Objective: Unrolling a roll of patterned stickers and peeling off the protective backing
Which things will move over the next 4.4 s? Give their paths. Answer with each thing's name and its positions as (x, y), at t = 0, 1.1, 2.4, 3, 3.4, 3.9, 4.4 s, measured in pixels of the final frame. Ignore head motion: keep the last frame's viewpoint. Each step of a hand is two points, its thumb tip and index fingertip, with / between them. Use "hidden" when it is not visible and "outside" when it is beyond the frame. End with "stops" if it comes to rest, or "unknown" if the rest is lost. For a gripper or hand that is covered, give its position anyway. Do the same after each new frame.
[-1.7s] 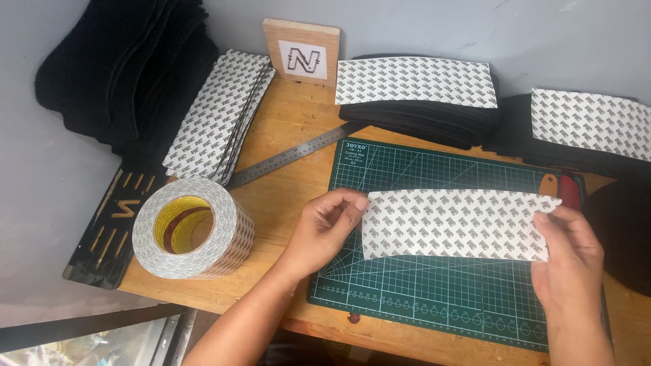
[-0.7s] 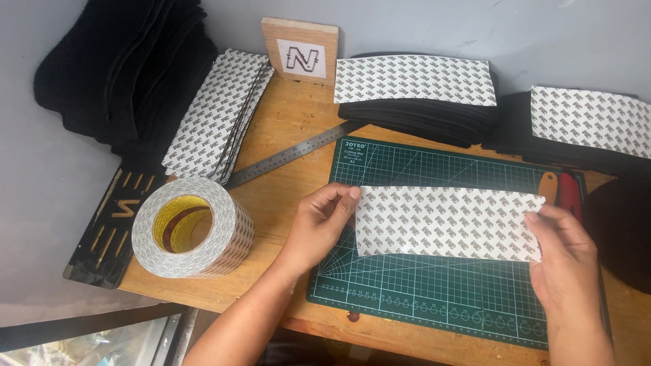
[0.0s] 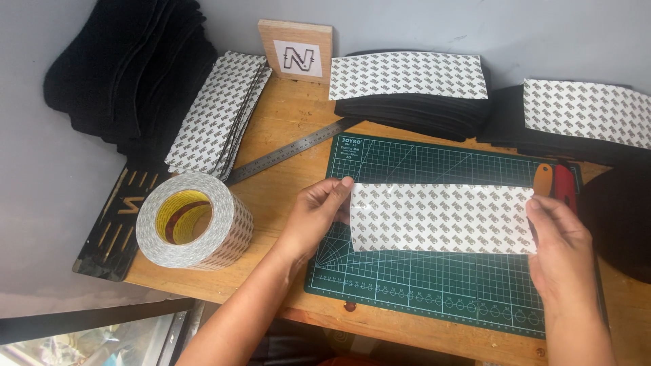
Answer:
roll of white patterned tape: (194, 221) (194, 221) (252, 232) (256, 209) (258, 210) (288, 209) (287, 216)
white patterned sticker strip: (442, 218) (441, 229) (427, 233) stops
left hand: (350, 182)/(354, 202) (265, 251)/(244, 234) (235, 212)/(230, 181) (229, 176)/(225, 163) (231, 207)/(213, 174) (239, 225)/(243, 190) (262, 255)/(249, 211)
right hand: (530, 204)/(531, 198) (517, 222)/(517, 212) (277, 236)/(292, 204) (284, 216)/(299, 187) (279, 215)/(301, 180) (302, 217)/(330, 181) (329, 208)/(331, 169)

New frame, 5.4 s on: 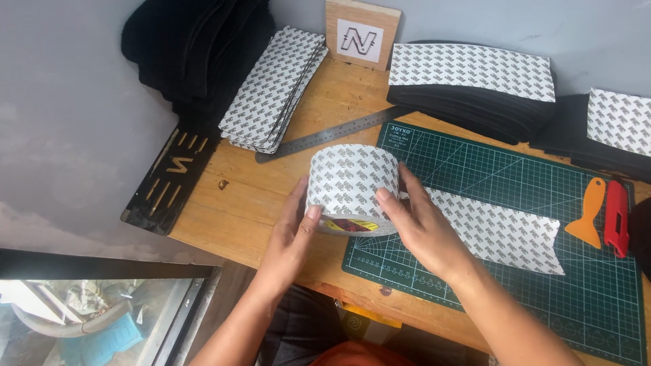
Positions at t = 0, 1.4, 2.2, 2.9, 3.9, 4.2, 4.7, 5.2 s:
roll of white patterned tape: (352, 189) (352, 192) (340, 192) (341, 208) (348, 196) (350, 196) (353, 191) (359, 192)
left hand: (315, 208)/(306, 179) (341, 213)/(325, 159) (330, 199)/(293, 150) (363, 259)/(302, 227) (381, 241)/(345, 218) (384, 244)/(346, 218) (383, 242)/(348, 213) (358, 168)/(346, 140)
right hand: (373, 187)/(393, 162) (370, 239)/(391, 150) (363, 233)/(378, 165) (382, 208)/(370, 180) (392, 227)/(402, 191) (394, 225)/(403, 191) (397, 222)/(401, 178) (399, 221)/(406, 191)

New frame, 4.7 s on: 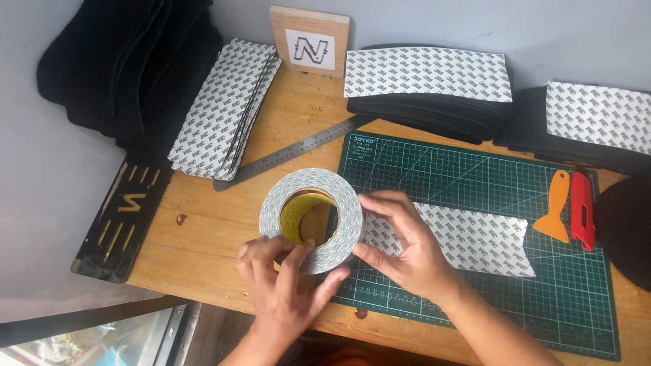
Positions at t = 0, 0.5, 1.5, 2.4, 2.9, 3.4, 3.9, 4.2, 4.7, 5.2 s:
roll of white patterned tape: (311, 221) (319, 220) (309, 224) (295, 208) (295, 212) (300, 219) stops
left hand: (348, 272)/(308, 245) (315, 195)/(303, 162) (304, 195)/(301, 174) (269, 217)/(260, 185) (268, 243)/(256, 212) (305, 268)/(300, 196) (304, 265)/(297, 195) (303, 265)/(296, 194) stops
right hand: (360, 249)/(360, 202) (362, 247)/(367, 214) (350, 250)/(359, 207) (331, 258)/(353, 167) (328, 272)/(345, 176) (329, 283)/(340, 188) (345, 226)/(341, 190) (349, 219)/(343, 192) (344, 203)/(344, 193) (350, 205)/(352, 197)

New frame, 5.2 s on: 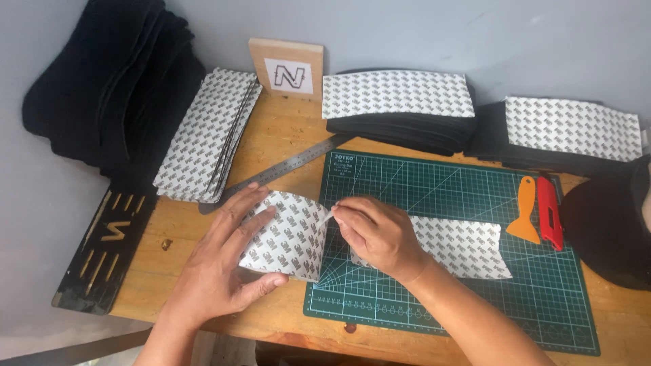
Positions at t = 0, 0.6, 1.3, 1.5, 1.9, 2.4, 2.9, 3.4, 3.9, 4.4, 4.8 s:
right hand: (334, 219)/(335, 211) (337, 221)/(343, 201) (318, 231)/(332, 232) (323, 233)/(329, 233) (329, 234)/(327, 238) (330, 229)/(327, 237) (340, 228)/(332, 197) (337, 228)/(329, 213) (337, 228)/(328, 226) (335, 225)/(334, 218) (338, 230)/(325, 223)

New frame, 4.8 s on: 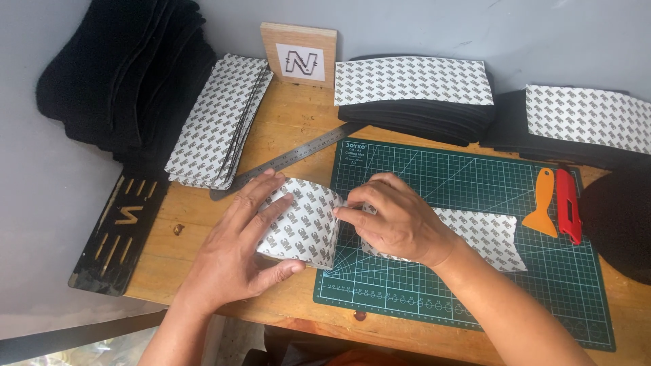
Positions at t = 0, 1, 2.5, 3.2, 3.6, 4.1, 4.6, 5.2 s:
left hand: (303, 267)/(293, 199) (294, 264)/(284, 197) (301, 265)/(288, 198) (306, 264)/(289, 198) (311, 264)/(292, 199) (318, 265)/(296, 200) stops
right hand: (350, 217)/(338, 210) (330, 199)/(328, 195) (318, 275)/(337, 224) (328, 270)/(335, 242) (331, 266)/(338, 244) (337, 266)/(344, 252) (352, 210)/(346, 179) (340, 265)/(346, 245)

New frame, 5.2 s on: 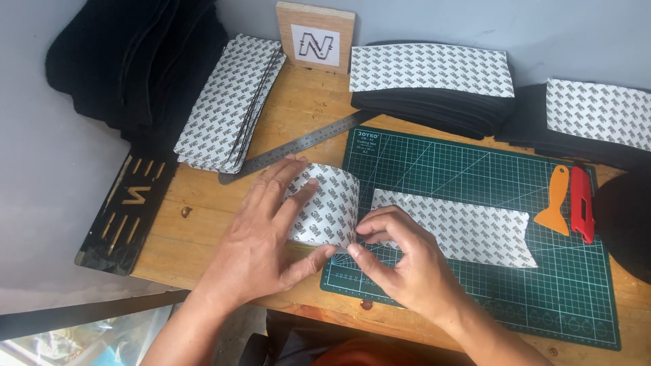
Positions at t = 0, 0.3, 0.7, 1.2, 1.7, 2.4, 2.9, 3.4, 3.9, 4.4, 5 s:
right hand: (352, 254)/(359, 235) (359, 251)/(358, 236) (362, 259)/(356, 245) (351, 260)/(358, 251) (349, 257)/(356, 239) (363, 257)/(362, 242) (360, 256)/(362, 244) (364, 250)/(364, 241) (377, 249)/(374, 244) (382, 246)/(377, 243) (370, 248)/(368, 243)

